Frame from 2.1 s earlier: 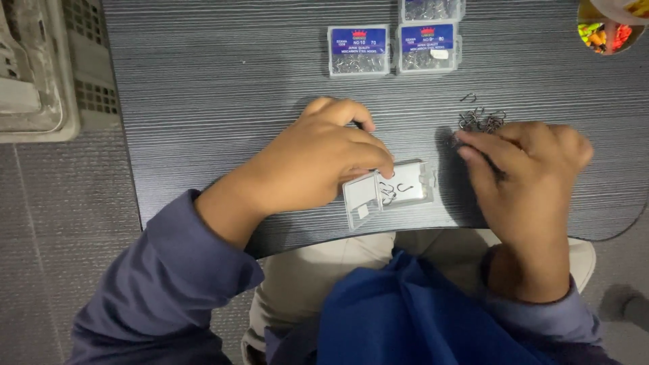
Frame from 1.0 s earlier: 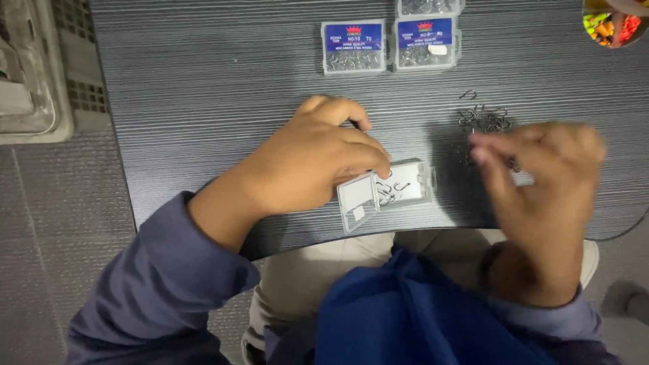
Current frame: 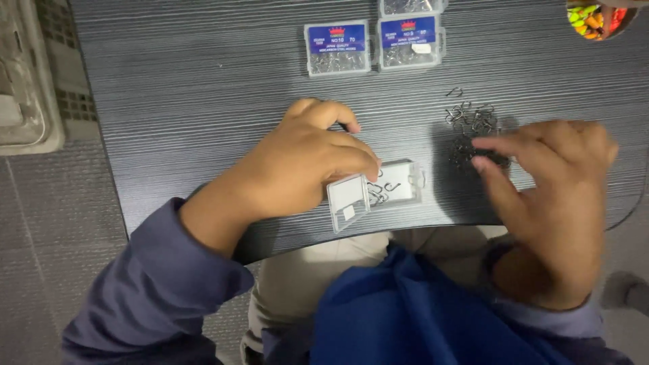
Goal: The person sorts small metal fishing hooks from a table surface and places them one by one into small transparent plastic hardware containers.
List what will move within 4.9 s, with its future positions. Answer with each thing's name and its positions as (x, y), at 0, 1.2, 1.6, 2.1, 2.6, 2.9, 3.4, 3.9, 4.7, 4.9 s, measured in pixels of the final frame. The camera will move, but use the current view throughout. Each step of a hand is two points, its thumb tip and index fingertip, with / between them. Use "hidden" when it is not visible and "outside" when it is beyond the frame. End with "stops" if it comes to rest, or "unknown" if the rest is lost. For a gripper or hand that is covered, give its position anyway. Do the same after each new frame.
left hand: (338, 165)/(371, 182) (341, 175)/(369, 184) (340, 173)/(369, 183) (346, 176)/(371, 182) (346, 174)/(370, 182) (341, 173)/(369, 182) (345, 178)/(370, 181) (342, 174)/(370, 181) (340, 174)/(368, 183) (333, 172)/(370, 181)
right hand: (476, 157)/(477, 145) (467, 178)/(467, 172) (451, 173)/(458, 177) (437, 193)/(435, 184) (420, 150)/(427, 149) (471, 133)/(473, 133) (442, 152)/(454, 135) (458, 143)/(462, 143) (457, 161)/(456, 155) (450, 150)/(452, 148)

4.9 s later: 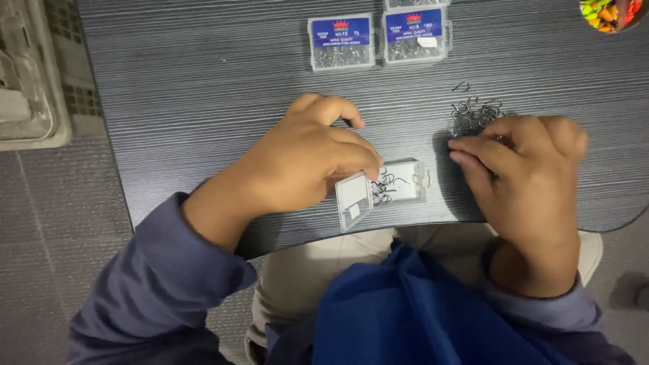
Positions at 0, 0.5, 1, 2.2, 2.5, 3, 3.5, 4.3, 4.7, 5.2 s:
small metal fishing hook: hidden hidden hidden hidden hidden hidden hidden (468, 139) (407, 185) (407, 185)
left hand: (335, 169)/(372, 179) (338, 170)/(371, 181) (340, 169)/(372, 179) (334, 173)/(371, 180) (342, 170)/(372, 180) (345, 169)/(371, 182) (339, 170)/(372, 181) (352, 172)/(373, 179) stops
right hand: (454, 147)/(457, 145) (460, 151)/(461, 152) (468, 159)/(485, 135) (469, 144)/(473, 133) (451, 143)/(460, 136) (471, 141)/(470, 130) (480, 143)/(481, 132) (478, 136)/(470, 132) (473, 150)/(473, 141) (447, 140)/(458, 136)

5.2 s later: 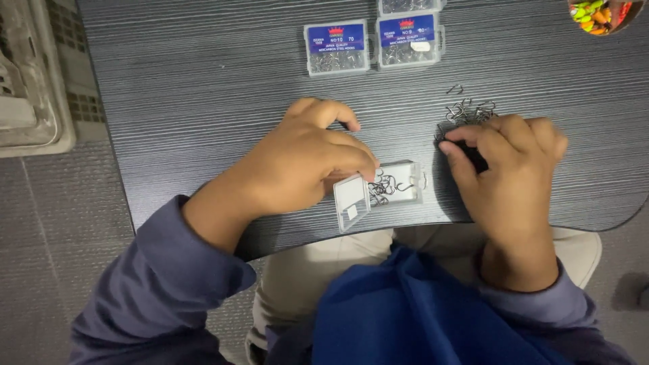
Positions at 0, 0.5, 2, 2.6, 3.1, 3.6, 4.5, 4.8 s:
clear plastic hinged hook box: (379, 191) (379, 190) (379, 191) (381, 190) (380, 191) (384, 196) (420, 189) (420, 189)
small metal fishing hook: hidden hidden (488, 134) (457, 175) hidden hidden hidden hidden
left hand: (345, 173)/(369, 181) (346, 177)/(370, 183) (349, 175)/(371, 180) (353, 175)/(371, 181) (351, 174)/(371, 181) (353, 173)/(372, 184) (349, 147)/(358, 141) (385, 110)/(391, 102)
right hand: (444, 142)/(455, 138) (438, 139)/(443, 132) (499, 128)/(497, 124) (469, 169)/(464, 170) (457, 144)/(466, 133) (470, 143)/(479, 143) (439, 164)/(441, 147) (437, 158)/(440, 151)

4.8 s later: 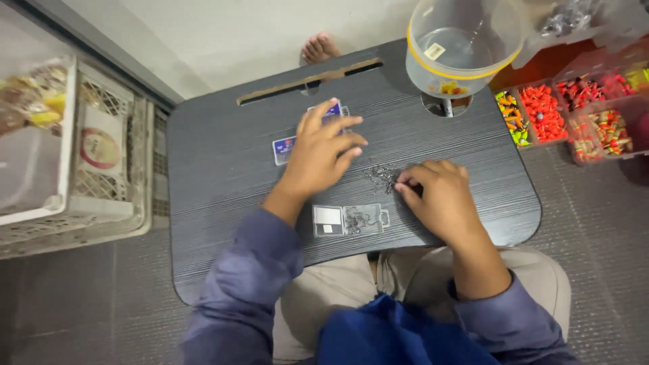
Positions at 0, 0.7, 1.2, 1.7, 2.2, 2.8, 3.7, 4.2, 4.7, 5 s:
left hand: (357, 150)/(361, 144) (401, 145)/(406, 140) (411, 149)/(415, 145) (419, 167)/(414, 165) (407, 151)/(406, 155) (407, 150)/(403, 153) (408, 148)/(405, 154) stops
right hand: (401, 189)/(403, 183) (444, 166)/(440, 162) (439, 167)/(436, 162) (434, 170)/(435, 165) (420, 172)/(422, 166) (432, 189)/(430, 189) (447, 163)/(445, 162) (438, 195)/(432, 189) (448, 182)/(448, 178) (441, 200)/(445, 192)

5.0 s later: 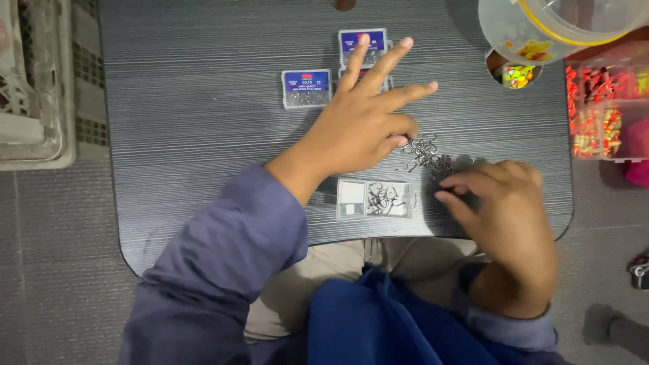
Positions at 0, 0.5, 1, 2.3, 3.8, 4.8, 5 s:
right hand: (439, 195)/(444, 187) (422, 196)/(423, 193) (448, 182)/(456, 167) (450, 167)/(452, 165) (483, 188)/(485, 179) (442, 179)/(451, 171) (441, 174)/(444, 173)

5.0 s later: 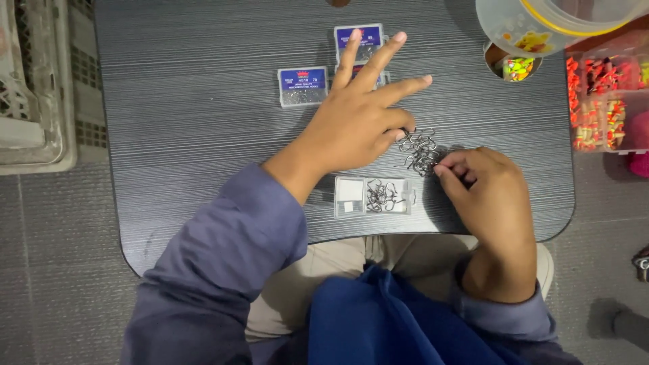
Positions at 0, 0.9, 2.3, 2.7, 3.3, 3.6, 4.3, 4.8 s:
small metal fishing hook: (437, 172) (415, 188) hidden hidden hidden hidden hidden hidden
left hand: (405, 130)/(404, 137) (413, 122)/(417, 120) (391, 184)/(393, 199) (403, 191)/(408, 197) (384, 147)/(390, 184) (387, 158)/(371, 192) (393, 163)/(359, 195) (392, 162)/(358, 196)
right hand: (440, 169)/(442, 167) (420, 186)/(423, 192) (494, 164)/(493, 161) (451, 188)/(455, 178) (419, 201)/(420, 194) (461, 179)/(461, 170) (454, 172)/(456, 172) (448, 168)/(451, 159)

